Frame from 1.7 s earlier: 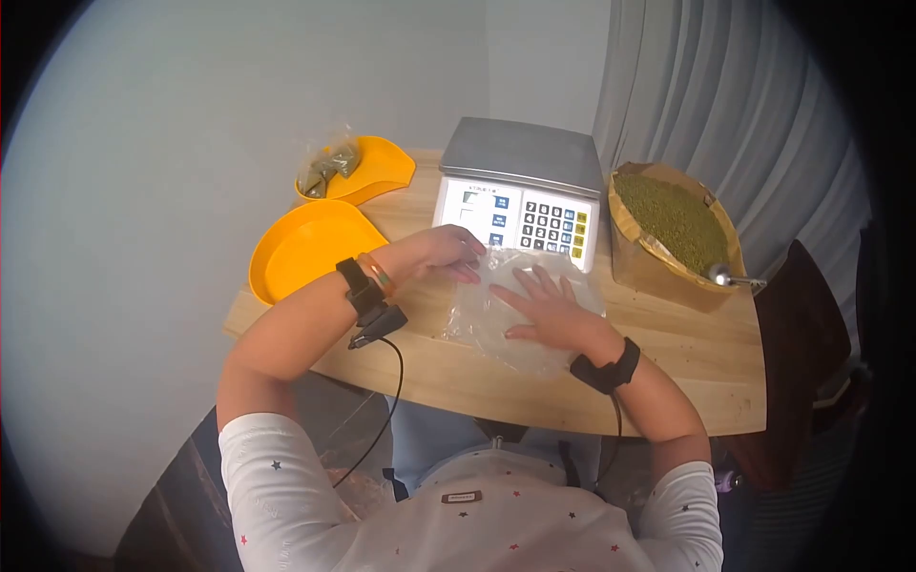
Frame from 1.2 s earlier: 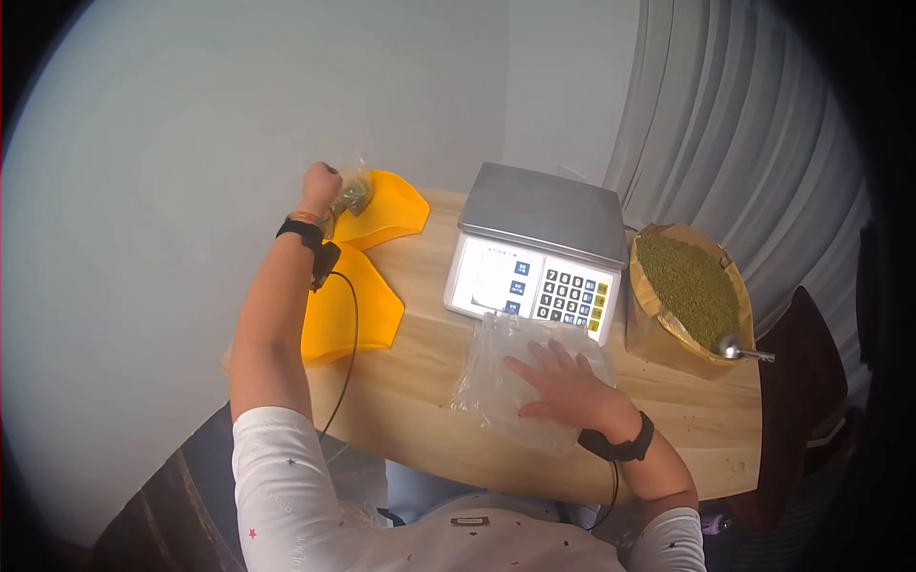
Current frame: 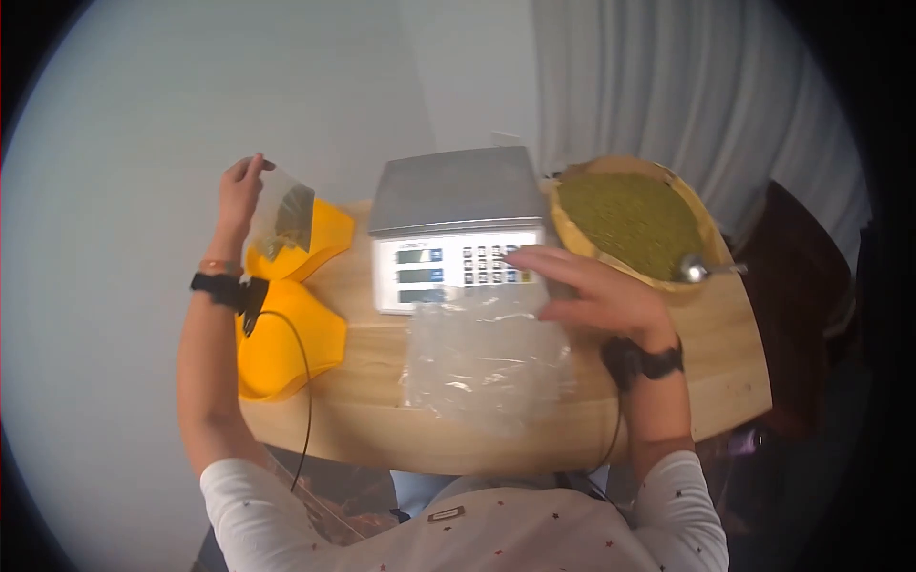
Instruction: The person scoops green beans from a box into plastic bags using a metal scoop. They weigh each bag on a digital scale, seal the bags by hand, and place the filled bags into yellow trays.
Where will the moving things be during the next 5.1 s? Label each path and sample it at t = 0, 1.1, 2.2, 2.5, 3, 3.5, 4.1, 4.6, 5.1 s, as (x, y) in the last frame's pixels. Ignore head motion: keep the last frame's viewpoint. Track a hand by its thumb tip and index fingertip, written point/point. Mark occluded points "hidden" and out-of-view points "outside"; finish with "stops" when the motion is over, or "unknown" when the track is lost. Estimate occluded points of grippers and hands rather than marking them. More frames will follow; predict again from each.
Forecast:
clear plastic bean bag: (283, 214) (658, 184) (682, 204) (684, 203) (699, 215) (668, 210) (479, 332) (466, 343) (466, 343)
left hand: (262, 154)/(272, 170) (607, 147)/(616, 163) (625, 198)/(632, 208) (630, 201)/(635, 211) (645, 210)/(646, 201) (624, 180)/(630, 178) (441, 301)/(459, 298) (328, 225)/(334, 221) (285, 208)/(277, 204)
right hand: (547, 316)/(513, 255) (671, 207)/(680, 182) (712, 211)/(724, 187) (730, 209)/(737, 185) (754, 220)/(755, 195) (734, 240)/(729, 216) (521, 355)/(494, 313) (482, 412)/(447, 363) (493, 403)/(451, 344)

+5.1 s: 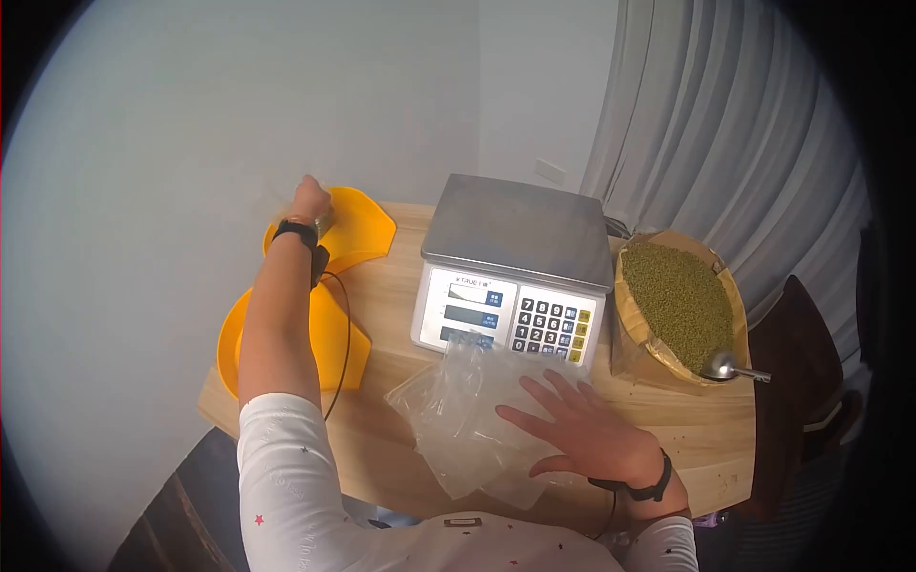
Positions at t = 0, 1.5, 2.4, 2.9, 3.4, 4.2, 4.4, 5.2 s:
clear plastic bean bag: (313, 214) (724, 252) (722, 284) (738, 297) (736, 298) (739, 294) (734, 300) (534, 383)
left hand: (323, 193)/(315, 186) (748, 193)/(741, 206) (702, 257)/(704, 268) (706, 280)/(711, 295) (703, 284)/(709, 299) (712, 273)/(713, 285) (718, 281)/(717, 284) (513, 353)/(526, 355)
right hand: (532, 474)/(504, 410) (745, 295)/(735, 278) (762, 320)/(776, 299) (789, 330)/(804, 312) (801, 340)/(810, 322) (790, 355)/(800, 325) (786, 356)/(789, 333) (620, 422)/(624, 378)

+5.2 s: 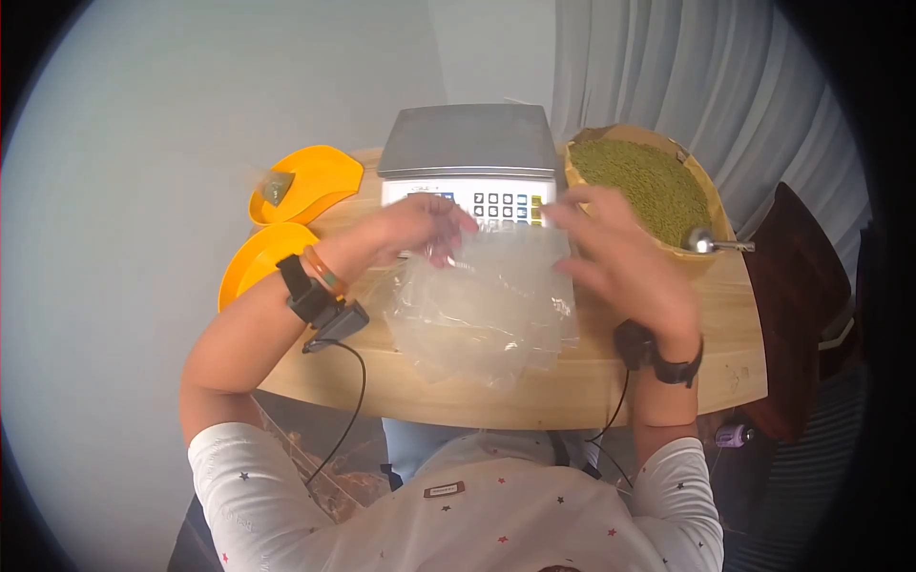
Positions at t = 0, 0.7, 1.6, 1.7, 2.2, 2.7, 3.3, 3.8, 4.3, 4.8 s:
clear plastic bean bag: (501, 272) (484, 298) (484, 298) (484, 298) (484, 298) hidden hidden hidden hidden hidden
clear plastic bean bag: (273, 186) (276, 182) (278, 183) (284, 177) (392, 104) (636, 104) (714, 161) stops
left hand: (458, 228)/(474, 230) (273, 154)/(267, 150) (263, 156)/(269, 161) (265, 146)/(269, 153) (363, 49)/(363, 64) (639, 25)/(640, 48) (676, 119)/(680, 130) (676, 146)/(679, 155) (672, 158)/(676, 166) (670, 155)/(676, 162)
right hand: (567, 265)/(553, 215) (485, 360)/(451, 309) (502, 337)/(465, 281) (506, 333)/(468, 277) (528, 263)/(511, 213) (637, 138)/(628, 121) (732, 183)/(744, 172) (739, 181)/(752, 160) (761, 180)/(770, 162) (774, 186)/(781, 165)

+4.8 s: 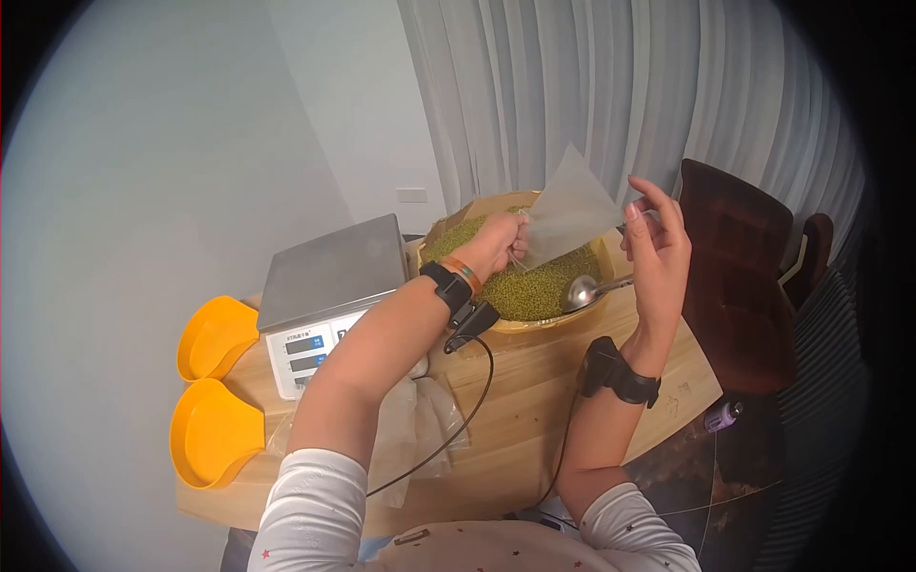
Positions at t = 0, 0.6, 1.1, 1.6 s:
clear plastic bean bag: (567, 209) (590, 221) (581, 222) (510, 242)
left hand: (523, 217)/(529, 222) (536, 215)/(535, 204) (528, 215)/(519, 194) (445, 226)/(468, 219)
right hand: (626, 213)/(630, 182) (641, 226)/(640, 194) (640, 229)/(636, 194) (601, 250)/(570, 214)

